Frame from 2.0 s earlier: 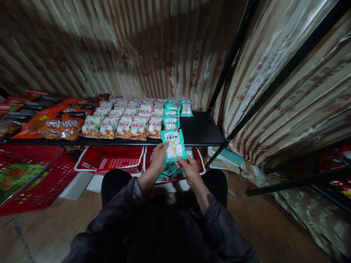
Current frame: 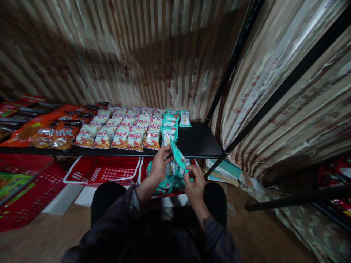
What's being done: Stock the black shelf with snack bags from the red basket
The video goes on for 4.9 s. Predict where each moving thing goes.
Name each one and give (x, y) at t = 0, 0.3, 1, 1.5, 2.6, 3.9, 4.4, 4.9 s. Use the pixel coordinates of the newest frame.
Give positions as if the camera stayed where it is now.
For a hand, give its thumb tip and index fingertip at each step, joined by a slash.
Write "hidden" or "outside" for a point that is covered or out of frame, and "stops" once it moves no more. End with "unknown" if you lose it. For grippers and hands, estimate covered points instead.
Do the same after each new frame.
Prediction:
teal and white snack bag: (179, 156) (177, 154) (173, 155) (174, 158) (177, 161) (184, 165) (177, 168) (180, 161)
left hand: (166, 145)/(170, 147) (166, 140)/(168, 146) (160, 141)/(160, 148) (162, 146)/(162, 149) (173, 142)/(171, 147) (177, 149)/(174, 145) (168, 152)/(168, 151) (163, 156)/(163, 152)
right hand: (187, 171)/(184, 169) (185, 172)/(177, 169) (185, 175)/(185, 170) (189, 171)/(190, 172) (192, 172)/(192, 173) (202, 171)/(203, 170) (195, 174)/(193, 170) (190, 174)/(190, 174)

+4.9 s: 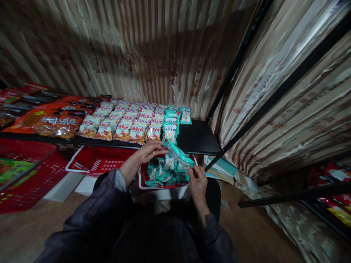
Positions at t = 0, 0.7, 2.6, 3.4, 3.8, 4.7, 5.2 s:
teal and white snack bag: (180, 155) (179, 156) (192, 146) (192, 121) (188, 119) (185, 118) (185, 118)
left hand: (164, 149)/(164, 145) (169, 146)/(164, 148) (192, 147)/(188, 148) (187, 128)/(184, 122) stops
right hand: (189, 167)/(188, 168) (186, 167)/(189, 159) (197, 155)/(196, 153) (195, 126)/(194, 125) (191, 125)/(190, 123) stops

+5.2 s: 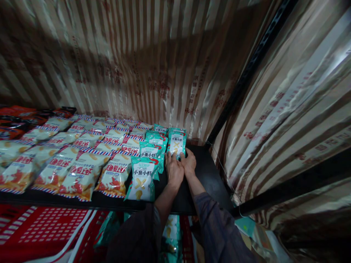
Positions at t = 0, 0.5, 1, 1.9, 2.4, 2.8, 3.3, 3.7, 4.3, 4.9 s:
teal and white snack bag: hidden hidden hidden hidden hidden hidden hidden outside (133, 249) outside
left hand: (176, 162)/(175, 153) (176, 163)/(175, 154) (176, 164)/(176, 153) (178, 177)/(183, 167) (149, 250)/(160, 240) unknown
right hand: (182, 154)/(183, 149) (181, 148)/(182, 144) (180, 149)/(181, 145) (185, 164)/(181, 161) (157, 236)/(149, 229) outside outside (156, 247)/(150, 248) (135, 261)/(143, 232) (152, 248)/(155, 231)

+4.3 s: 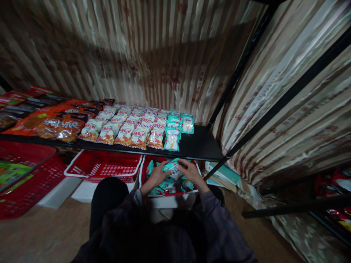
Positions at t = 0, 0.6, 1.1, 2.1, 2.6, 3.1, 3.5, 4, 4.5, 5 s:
teal and white snack bag: (172, 167) (180, 169) (180, 167) (180, 162) (181, 165) (182, 163) (178, 155) (177, 157) (176, 161) (176, 163)
left hand: (171, 171)/(170, 163) (176, 160)/(177, 160) (177, 165)/(175, 162) (170, 165)/(171, 163) (175, 170)/(173, 167) (176, 168)/(174, 164) (176, 163)/(172, 160) (177, 162)/(171, 160) (168, 150)/(164, 152) (169, 151)/(165, 154)
right hand: (176, 166)/(176, 160) (183, 160)/(182, 158) (187, 157)/(188, 156) (191, 153)/(191, 155) (190, 154)/(191, 156) (194, 154)/(190, 156) (187, 166)/(186, 163) (185, 168)/(186, 163) (186, 174)/(186, 166) (187, 174)/(187, 177)

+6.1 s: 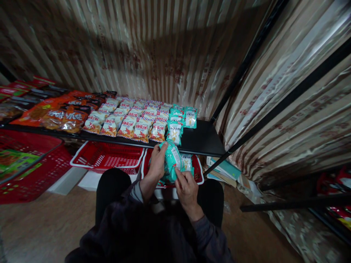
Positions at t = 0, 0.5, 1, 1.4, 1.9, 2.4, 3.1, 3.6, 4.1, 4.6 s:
teal and white snack bag: (172, 160) (171, 160) (172, 159) (176, 156) (176, 159) (178, 159) (180, 159) (179, 157) stops
left hand: (168, 142)/(166, 147) (158, 144)/(162, 147) (160, 144)/(162, 146) (168, 142)/(167, 143) (167, 145)/(164, 143) (168, 146)/(165, 144) (171, 145)/(167, 144) (171, 144)/(168, 142) (173, 143)/(171, 145) (175, 146)/(174, 145)
right hand: (179, 178)/(174, 167) (185, 175)/(183, 165) (182, 169)/(181, 172) (185, 168)/(185, 170) (187, 170)/(186, 173) (191, 169)/(188, 173) (192, 169)/(189, 173) (191, 169)/(189, 173) (192, 167)/(189, 170) (192, 167)/(191, 170)

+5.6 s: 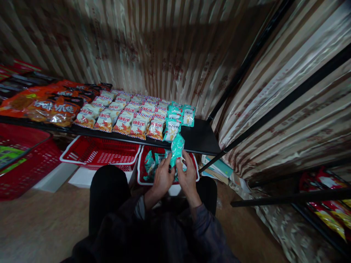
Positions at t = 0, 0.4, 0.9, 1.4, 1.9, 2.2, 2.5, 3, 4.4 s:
teal and white snack bag: (177, 150) (181, 149) (182, 154) (190, 158) (197, 141) (196, 124) (192, 117) (189, 118) (188, 119)
left hand: (172, 167)/(173, 154) (175, 173)/(180, 158) (180, 175)/(184, 164) (182, 173)/(189, 164) (190, 155)/(196, 147) (192, 136)/(196, 127) (192, 131)/(192, 121) (189, 130)/(189, 122) (190, 131)/(190, 124)
right hand: (178, 161)/(181, 150) (181, 159)/(184, 152) (187, 161)/(186, 158) (196, 161)/(191, 160) (202, 145)/(197, 145) (200, 126)/(199, 125) (197, 119)/(196, 118) (193, 120)/(191, 119) (193, 121)/(194, 119)

